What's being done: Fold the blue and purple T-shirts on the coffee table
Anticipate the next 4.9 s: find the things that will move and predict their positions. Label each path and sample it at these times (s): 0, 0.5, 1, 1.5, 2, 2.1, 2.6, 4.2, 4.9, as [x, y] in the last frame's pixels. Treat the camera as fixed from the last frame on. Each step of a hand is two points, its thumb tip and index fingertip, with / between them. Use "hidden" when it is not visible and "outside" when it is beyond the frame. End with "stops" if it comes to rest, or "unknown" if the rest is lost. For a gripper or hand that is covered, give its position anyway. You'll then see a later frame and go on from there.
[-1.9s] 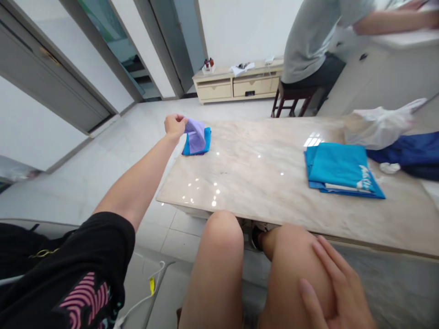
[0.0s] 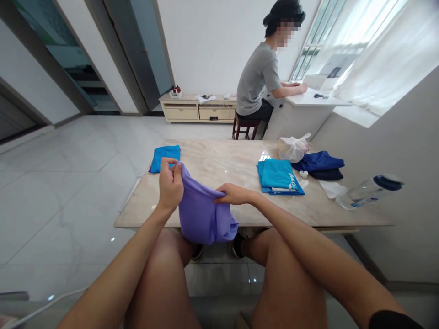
purple printed T-shirt: [204, 210] [222, 184] [224, 208] [220, 169] [220, 204] [223, 216] [230, 216] [227, 199] [226, 208]
left hand: [183, 160]/[178, 166] [186, 155]/[186, 160] [202, 223]/[196, 215] [179, 179]/[189, 171] [184, 228]/[189, 223] [196, 223]/[196, 216] [221, 205]/[217, 201] unknown
right hand: [215, 205]/[218, 205] [264, 160]/[260, 158] [244, 194]/[244, 193] [262, 171]/[255, 163] [258, 223]/[257, 217] [253, 221]/[256, 214] [240, 205]/[247, 204] [262, 175]/[261, 172] [252, 192]/[251, 188]

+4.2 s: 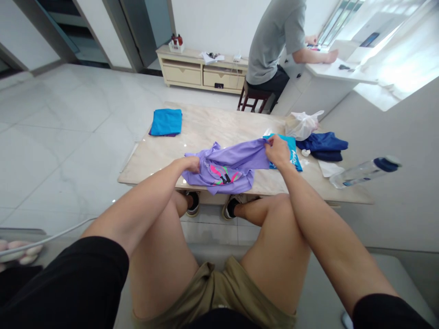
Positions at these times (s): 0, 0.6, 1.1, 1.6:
purple printed T-shirt: [226, 168] [225, 176] [217, 177] [227, 163]
right hand: [265, 147]/[265, 144] [252, 164]/[251, 160] [233, 163]/[234, 158] [253, 144]/[254, 144]

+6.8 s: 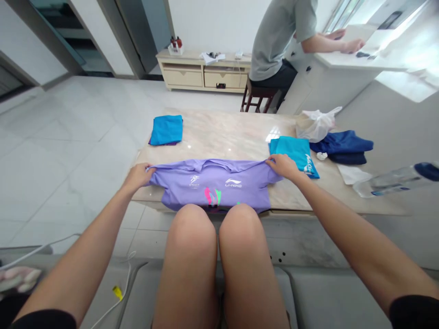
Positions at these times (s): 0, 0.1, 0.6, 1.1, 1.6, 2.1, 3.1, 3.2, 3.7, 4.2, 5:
purple printed T-shirt: [214, 186] [213, 185] [214, 184] [214, 180] [213, 178] [213, 174] [212, 174] [212, 173] [211, 174] stops
right hand: [267, 161]/[267, 161] [269, 163]/[268, 163] [240, 172]/[239, 165] [237, 162]/[238, 153] [225, 160]/[229, 150] [225, 148]/[228, 139] [229, 181]/[232, 169] [229, 181]/[232, 169] [230, 181]/[232, 169] [230, 181]/[232, 169] [265, 157]/[272, 151]

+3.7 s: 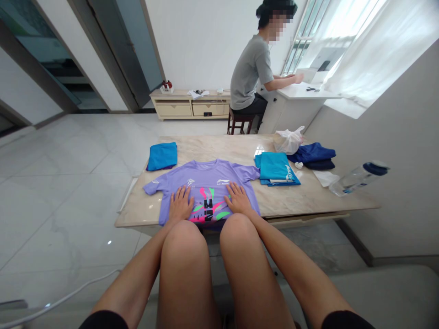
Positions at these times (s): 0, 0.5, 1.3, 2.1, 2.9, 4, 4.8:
purple printed T-shirt: [207, 192] [207, 192] [205, 194] [205, 193] [207, 194] [214, 192] [216, 194]
left hand: [191, 198]/[190, 188] [192, 197]/[190, 187] [191, 197]/[189, 188] [191, 197]/[190, 188] [191, 197]/[191, 188] [201, 189]/[199, 180] [164, 177]/[159, 180]
right hand: [225, 197]/[226, 185] [225, 196]/[226, 185] [253, 171]/[258, 165] unknown

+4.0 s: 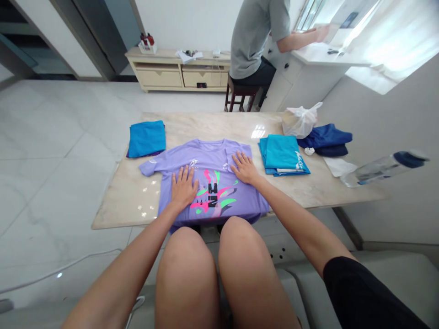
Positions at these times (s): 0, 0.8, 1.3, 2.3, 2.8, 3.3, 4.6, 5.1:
left hand: [196, 181]/[193, 169] [150, 166]/[144, 170] unknown
right hand: [232, 166]/[233, 156] [233, 170]/[229, 159] [261, 173]/[256, 171] [262, 174]/[261, 178] [263, 174]/[261, 178] [263, 174]/[261, 178] [262, 174]/[261, 177] [228, 159]/[225, 158]

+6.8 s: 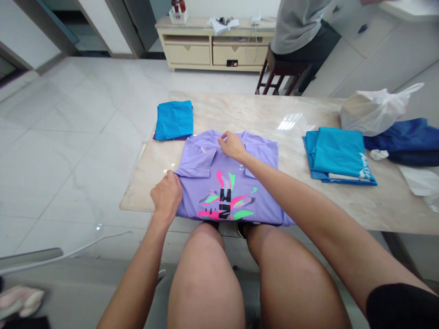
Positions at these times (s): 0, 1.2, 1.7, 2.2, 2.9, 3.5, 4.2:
purple printed T-shirt: [230, 180] [244, 187] [245, 188] [246, 189] [245, 189] [244, 180] [250, 122]
left hand: [175, 177]/[174, 180] [222, 184]/[224, 171] [217, 164]/[214, 161] [215, 159]/[210, 155] [217, 174]/[213, 168] [215, 141]/[206, 138] [216, 94]/[209, 92]

